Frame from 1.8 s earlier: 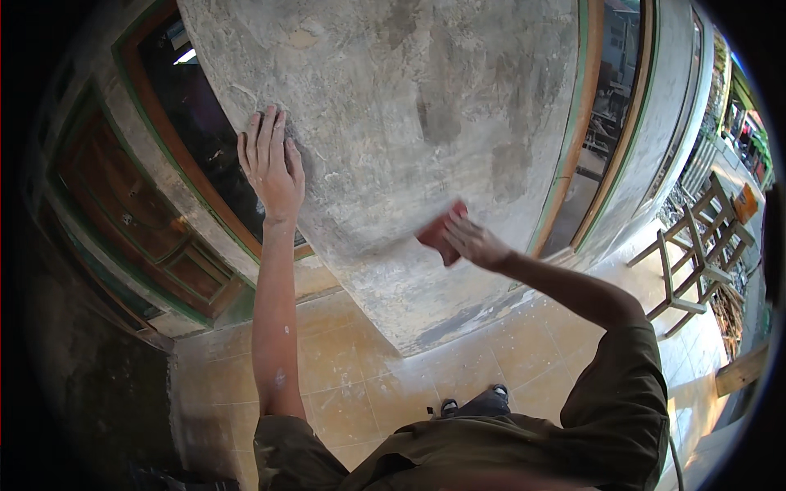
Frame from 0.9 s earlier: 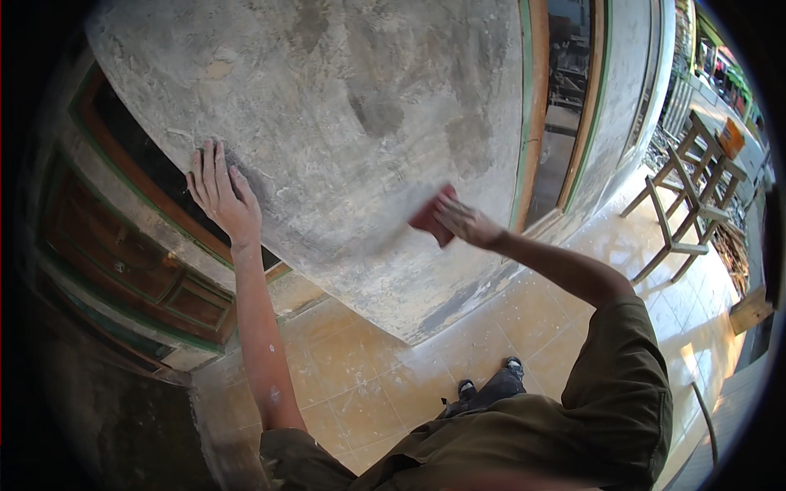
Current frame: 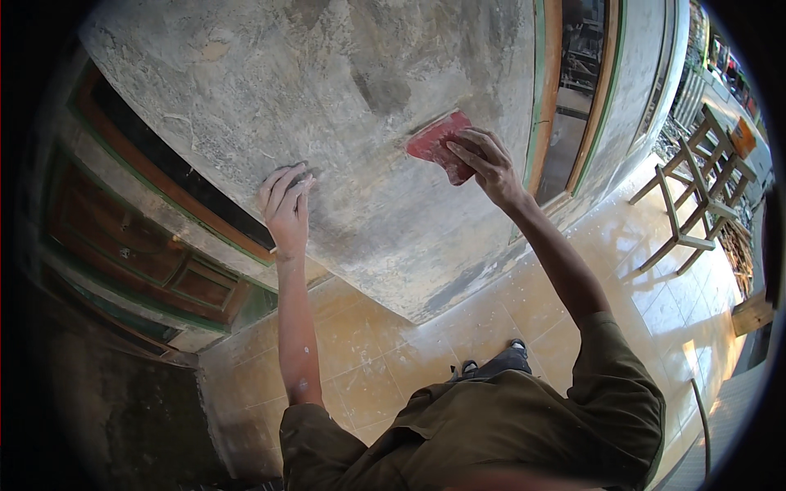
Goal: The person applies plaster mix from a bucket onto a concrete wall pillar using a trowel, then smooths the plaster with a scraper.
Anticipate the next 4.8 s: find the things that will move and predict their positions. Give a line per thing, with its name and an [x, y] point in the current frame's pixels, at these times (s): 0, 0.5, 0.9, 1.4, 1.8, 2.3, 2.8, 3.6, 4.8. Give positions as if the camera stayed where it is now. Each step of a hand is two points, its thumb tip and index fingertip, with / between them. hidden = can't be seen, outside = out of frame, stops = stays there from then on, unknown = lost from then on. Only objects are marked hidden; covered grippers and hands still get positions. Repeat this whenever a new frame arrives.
red plastic scraper: [441, 145] [420, 98] [373, 38] [411, 185] [269, 31] [460, 270] [540, 272] [673, 267] [749, 201]
left hand: [308, 184]/[307, 180] [309, 184]/[309, 181] [295, 191]/[302, 182] [269, 179]/[266, 185] [256, 190]/[262, 183] [344, 243]/[340, 247] [482, 277]/[486, 277] [623, 267]/[624, 267] [711, 191]/[710, 192]
right hand: [469, 162]/[451, 144] [448, 82]/[438, 79] [406, 52]/[381, 40] [426, 171]/[414, 171] [297, 18]/[280, 7] [478, 269]/[466, 269] [550, 277]/[544, 274] [680, 274]/[675, 271] [753, 210]/[751, 207]

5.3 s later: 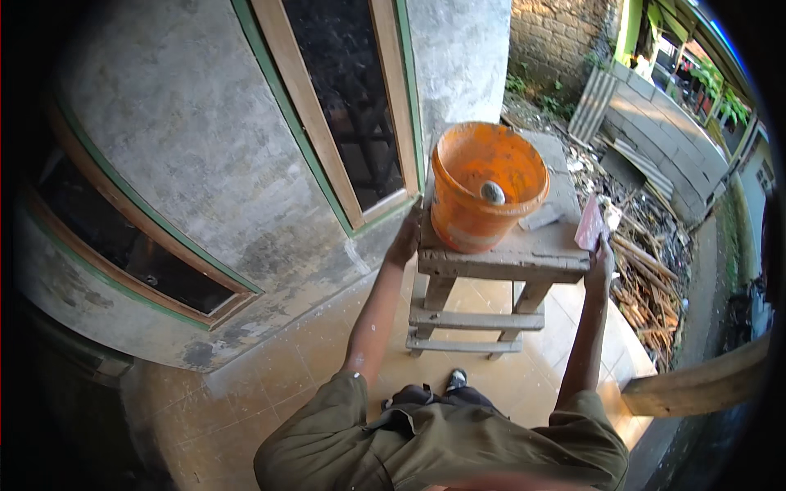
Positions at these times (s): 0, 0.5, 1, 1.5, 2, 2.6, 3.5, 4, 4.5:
red plastic scraper: [591, 225] [575, 220] [579, 227] [546, 214] [481, 212] [395, 224] [357, 238] [314, 261] [302, 282]
tall wooden stool: [491, 255] [494, 253] [495, 263] [466, 279] [418, 305] [343, 319] [286, 334] stops
orange bucket: [486, 185] [483, 191] [488, 200] [443, 220] [361, 262] [267, 283] [186, 305] [191, 301] [191, 298]
plaster-covered metal trowel: [493, 193] [491, 199] [495, 214] [447, 240] [362, 285] [258, 303] [177, 319] stops
left hand: [412, 205]/[430, 203] [426, 205]/[444, 206] [424, 211]/[446, 211] [383, 245]/[402, 237] [313, 301]/[333, 288] [244, 317]/[261, 304] [218, 361]/[158, 320] [202, 335]/[157, 308] [202, 335]/[155, 306]
right hand: [596, 241]/[597, 231] [588, 231]/[573, 231] [589, 236]/[577, 233] [566, 224]/[555, 219] [497, 218]/[485, 223] [404, 225]/[397, 231] [369, 249]/[362, 242] [326, 258]/[324, 259] [312, 272]/[319, 273]

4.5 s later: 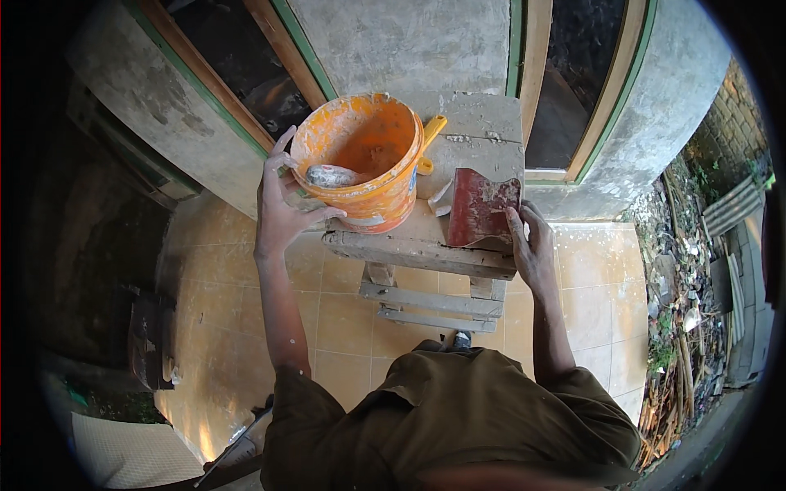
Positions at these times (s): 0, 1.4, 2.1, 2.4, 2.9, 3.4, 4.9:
orange bucket: [360, 162] [357, 164] [379, 164] [378, 161] [371, 158] [371, 161] [365, 167]
plaster-covered metal trowel: [334, 177] [334, 177] [334, 177] [336, 177] [340, 145] [358, 131] [368, 143]
left hand: [345, 209]/[300, 150] [320, 218]/[314, 209] [325, 193]/[332, 166] [337, 183]/[343, 161] [330, 140]/[341, 123] [353, 117]/[354, 101] [354, 223]/[308, 176]
right hand: [511, 209]/[511, 212] [463, 176]/[450, 170] [378, 145]/[379, 137] [376, 138]/[383, 129] [374, 113]/[375, 115] [380, 115]/[376, 110] [360, 134]/[370, 131]

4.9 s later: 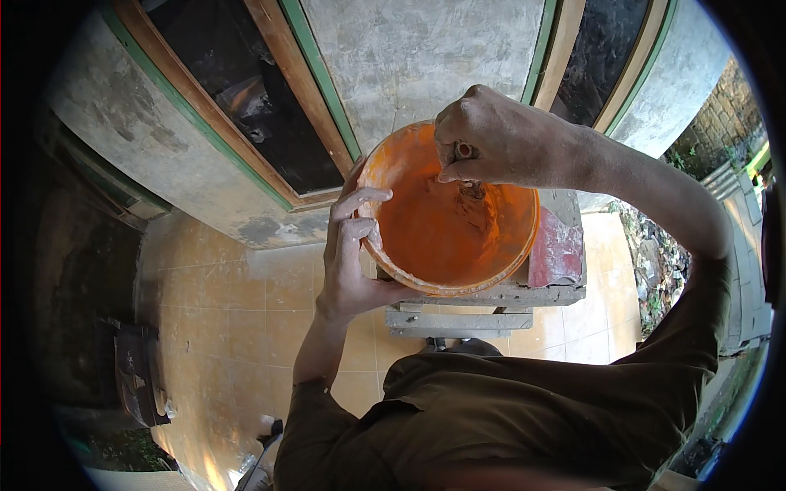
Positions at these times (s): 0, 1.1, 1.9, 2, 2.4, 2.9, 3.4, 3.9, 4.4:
orange bucket: [447, 207] [432, 170] [432, 172] [440, 179] [435, 170] [448, 162] [457, 164] [451, 156] [455, 158]
plaster-covered metal trowel: [469, 184] [451, 125] [428, 143] [445, 141] [435, 175] [461, 132] [479, 149] [455, 153] [442, 127]
left hand: [440, 279]/[387, 227] [452, 243]/[385, 176] [448, 242]/[385, 187] [448, 249]/[390, 199] [454, 243]/[394, 194] [449, 235]/[419, 198] [463, 234]/[436, 194] [444, 226]/[419, 175] [460, 227]/[423, 178]
right hand: [447, 167]/[457, 163] [477, 115]/[474, 111] [451, 144]/[450, 133] [468, 141]/[466, 128] [475, 168]/[469, 159] [502, 136]/[495, 121] [493, 160]/[502, 162] [486, 149]/[478, 141] [473, 140]/[461, 126]

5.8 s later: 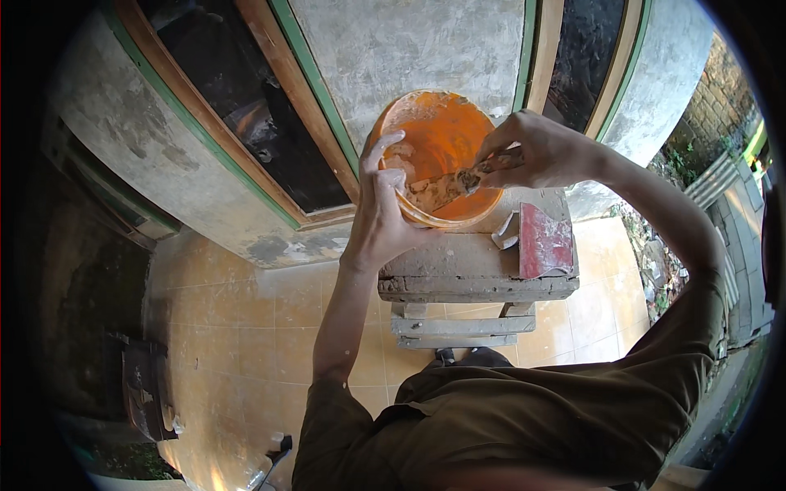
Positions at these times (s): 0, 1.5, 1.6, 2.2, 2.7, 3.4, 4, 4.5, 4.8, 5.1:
orange bucket: [435, 161] [418, 168] stops
plaster-covered metal trowel: [464, 182] [559, 239] [559, 240] [554, 236] [566, 224] [567, 221] [570, 213] [564, 233] stops
left hand: [450, 221]/[411, 177] [506, 281]/[494, 276] [506, 279]/[494, 276] stops
right hand: [491, 183]/[488, 167] [581, 254]/[579, 233] [580, 256]/[577, 233] [577, 250]/[569, 232] [591, 236]/[581, 221] [589, 232]/[582, 218] [592, 223]/[580, 209] [588, 241]/[578, 229] [590, 235]/[582, 220] [592, 236]/[583, 223]

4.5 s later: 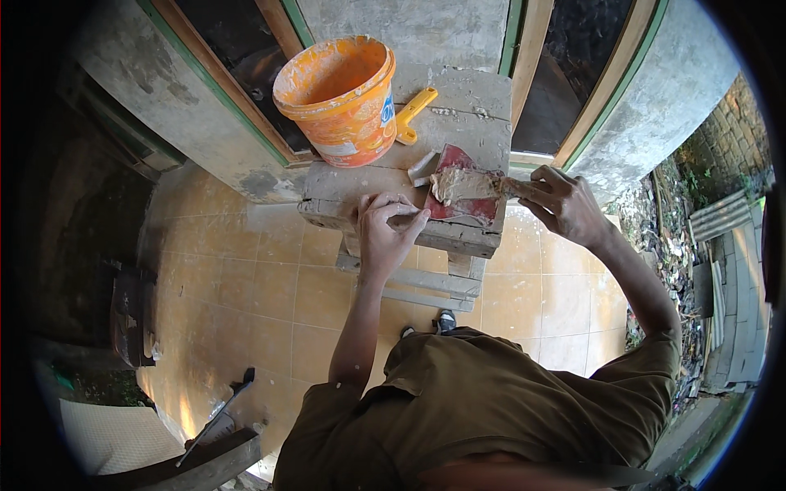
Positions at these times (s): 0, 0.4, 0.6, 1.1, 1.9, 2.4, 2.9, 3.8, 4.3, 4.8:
red plastic scraper: [462, 189] [462, 189] [462, 189] [462, 189] [460, 188] [461, 192] [462, 192] [464, 195] [461, 200] [467, 211]
plaster-covered metal trowel: [496, 185] [499, 180] [502, 181] [504, 170] [524, 172] [496, 177] [500, 173] [517, 178] [499, 174] [522, 193]
left hand: [424, 214]/[414, 213] [423, 215]/[413, 214] [425, 216]/[415, 215] [424, 215]/[413, 214] [420, 206]/[411, 206] [423, 203]/[417, 208] [416, 201]/[407, 208] [410, 208]/[395, 218] [413, 215]/[400, 225] [413, 212]/[402, 222]
right hand: [527, 202]/[511, 183] [531, 196]/[520, 175] [534, 198]/[521, 180] [529, 186]/[528, 164] [546, 194]/[552, 171] [516, 201]/[518, 181] [520, 200]/[524, 173] [544, 204]/[546, 181] [526, 201]/[529, 175] [549, 217]/[550, 192]

